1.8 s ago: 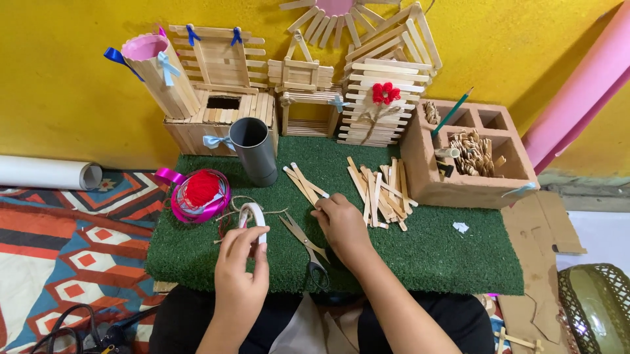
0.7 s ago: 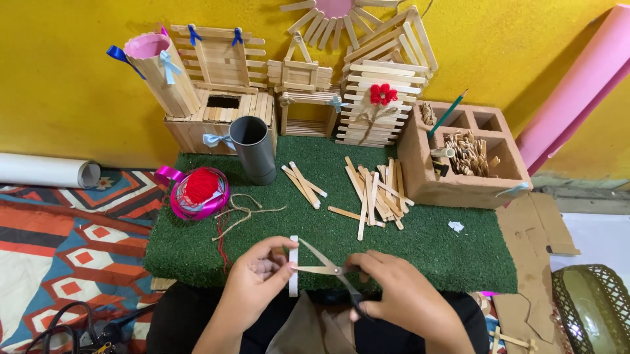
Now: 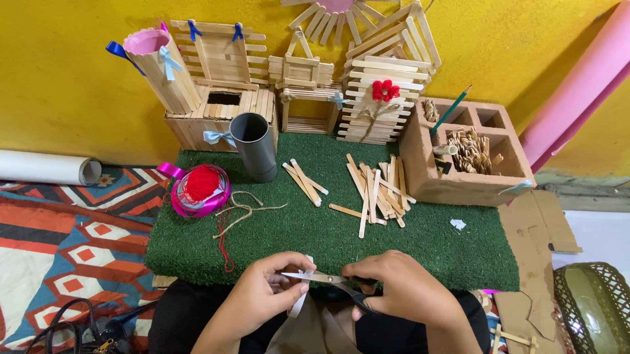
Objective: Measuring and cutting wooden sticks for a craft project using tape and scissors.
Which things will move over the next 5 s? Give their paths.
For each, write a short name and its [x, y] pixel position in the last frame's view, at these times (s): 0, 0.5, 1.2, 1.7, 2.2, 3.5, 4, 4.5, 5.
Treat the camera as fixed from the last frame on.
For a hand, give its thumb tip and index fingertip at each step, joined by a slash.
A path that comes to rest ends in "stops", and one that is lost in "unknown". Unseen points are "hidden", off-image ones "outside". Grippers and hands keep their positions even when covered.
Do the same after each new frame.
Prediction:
white tape roll: [300, 287] [290, 280] [306, 271] [265, 245] [256, 231] stops
black-handled scissors: [333, 279] [336, 262] [322, 239] stops
left hand: [303, 292]/[312, 273] [293, 290]/[299, 263] [308, 286]/[315, 258] [288, 261]/[294, 221] [294, 240]/[291, 212] [339, 214]/[345, 210] [338, 221]/[347, 214] [349, 225]/[348, 224] [347, 225]/[346, 225]
right hand: [353, 318]/[343, 277] [352, 295]/[345, 254] [315, 266]/[315, 256] [348, 231]/[345, 224] [358, 209]/[362, 193] [349, 189]/[362, 181] [367, 188]/[376, 177] [353, 200]/[371, 189] [356, 196]/[374, 190]

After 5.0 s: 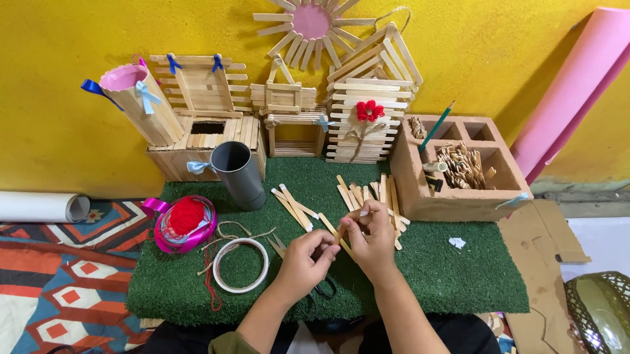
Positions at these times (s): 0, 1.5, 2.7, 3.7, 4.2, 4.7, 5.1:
tan wooden craft stick: [338, 237] [331, 247] [334, 251] [338, 245] [345, 249] [336, 272] [335, 273]
left hand: [337, 251]/[336, 251] [333, 250]/[333, 249] [336, 254]/[336, 254] [338, 259]/[345, 233] [340, 265]/[351, 241] [338, 273]/[351, 255] [339, 272]/[353, 259]
right hand: [345, 221]/[362, 215] [453, 229]/[492, 224] [464, 230]/[466, 226] [353, 230]/[349, 232] [358, 238]/[358, 235] [351, 246]/[348, 248] [353, 245]/[352, 245]

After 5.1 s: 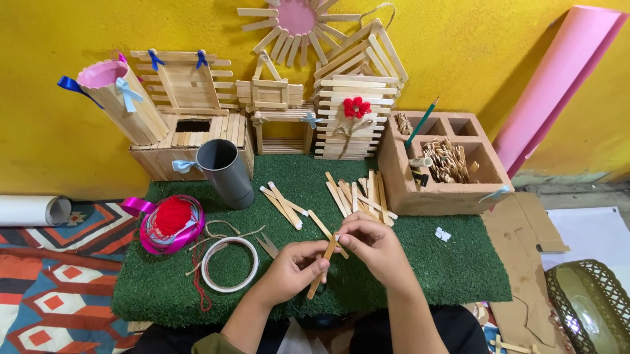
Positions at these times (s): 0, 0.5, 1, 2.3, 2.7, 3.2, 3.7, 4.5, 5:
tan wooden craft stick: [322, 266] [309, 238] [319, 241] [327, 267] [327, 276] [313, 244] [310, 237] stops
left hand: [327, 266]/[340, 252] [314, 242]/[319, 227] [322, 257]/[327, 233] [330, 271]/[339, 262] [331, 280]/[343, 272] [316, 247]/[318, 225] [312, 242]/[308, 215] stops
right hand: [340, 239]/[339, 239] [349, 231]/[350, 231] [333, 231]/[332, 233] [336, 243]/[332, 242] [327, 250]/[329, 259] [406, 263]/[406, 253] [437, 252]/[430, 249] [456, 250]/[451, 229] [450, 243]/[450, 238]

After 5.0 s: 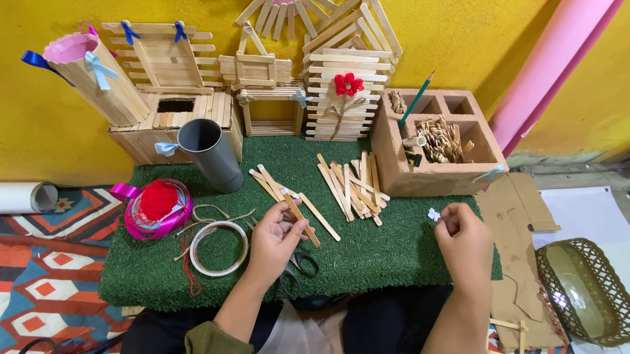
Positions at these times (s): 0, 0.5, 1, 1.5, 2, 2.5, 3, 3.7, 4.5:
white tape roll: [219, 249] [219, 249] [219, 249] [219, 249] [215, 243] [257, 255] [285, 238] [287, 245] [273, 250]
black-handled scissors: [289, 262] [289, 262] [289, 262] [289, 262] [269, 251] [328, 247] [312, 250] [320, 263] [263, 253]
tan wooden craft stick: [301, 219] [301, 219] [300, 219] [331, 224] [338, 227] stops
left hand: [303, 222]/[299, 199] [303, 223]/[299, 200] [304, 228]/[299, 204] [304, 259]/[285, 234] [240, 258]/[242, 228] [259, 258]/[261, 241] [287, 257]/[294, 233] [289, 268]/[302, 256] [277, 275]/[284, 256]
right hand: [443, 225]/[443, 220] [435, 231]/[439, 219] [418, 225]/[416, 215] [344, 246]/[345, 239] [275, 281]/[278, 258] [360, 279]/[344, 247] [328, 296]/[327, 254] [350, 282]/[330, 260] [314, 277]/[297, 255]

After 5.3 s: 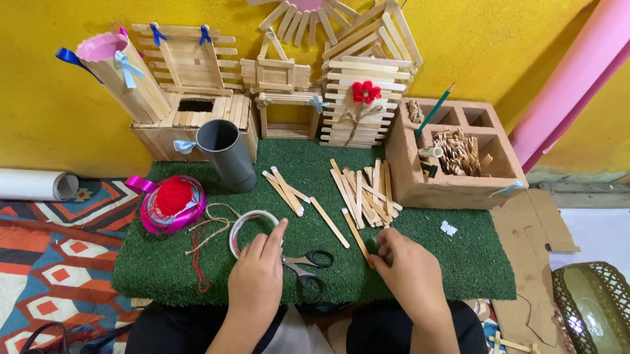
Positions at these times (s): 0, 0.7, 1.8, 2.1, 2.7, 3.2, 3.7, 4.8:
white tape roll: [255, 236] [256, 235] [256, 235] [256, 235] [256, 235] [256, 235] [256, 235] [244, 230]
tan wooden craft stick: [358, 238] [350, 234] [315, 242] [325, 243] [321, 250] [299, 258] [306, 273] [349, 220]
left hand: [278, 251]/[283, 220] [326, 272]/[326, 245] [329, 272]/[325, 275] [332, 274]/[330, 277] [331, 284]/[330, 273] [323, 272]/[323, 269] [327, 276]/[330, 271] [248, 247]/[248, 233]
right hand: [373, 261]/[382, 246] [368, 258]/[370, 243] [340, 284]/[338, 281] [340, 286]/[339, 283] [341, 278]/[352, 268] [332, 276]/[334, 269] [330, 276]/[328, 263] [323, 289]/[310, 253]

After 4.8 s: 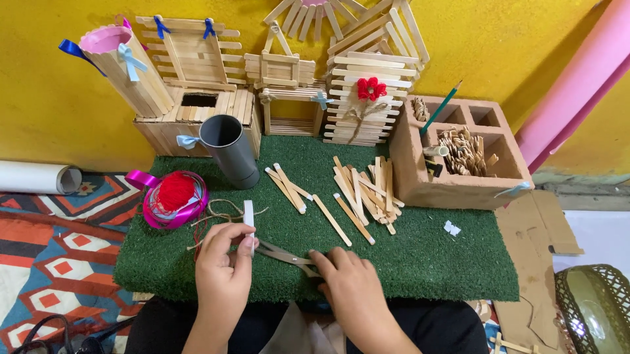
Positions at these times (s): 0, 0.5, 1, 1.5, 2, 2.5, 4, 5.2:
white tape roll: [248, 226] [284, 249] [307, 253] [310, 257] [273, 242] [290, 248] [257, 228] [257, 228]
black-handled scissors: [298, 262] [354, 247] [344, 270] [341, 273] [337, 249] [316, 259] [311, 262] [311, 262]
pale wooden craft stick: [332, 220] [332, 220] [332, 220] [332, 220] [332, 220] [332, 220] [322, 225] [340, 260]
left hand: [253, 243]/[252, 229] [283, 256]/[287, 243] [304, 278]/[315, 260] [307, 285]/[322, 269] [273, 267]/[269, 240] [301, 277]/[312, 256] [315, 242]/[310, 216] [332, 254]/[348, 273]
right hand: [327, 287]/[314, 250] [371, 278]/[361, 245] [353, 307]/[349, 268] [355, 300]/[350, 269] [355, 278]/[354, 249] [329, 289]/[342, 274] [342, 252]/[349, 238] [359, 259]/[357, 261]

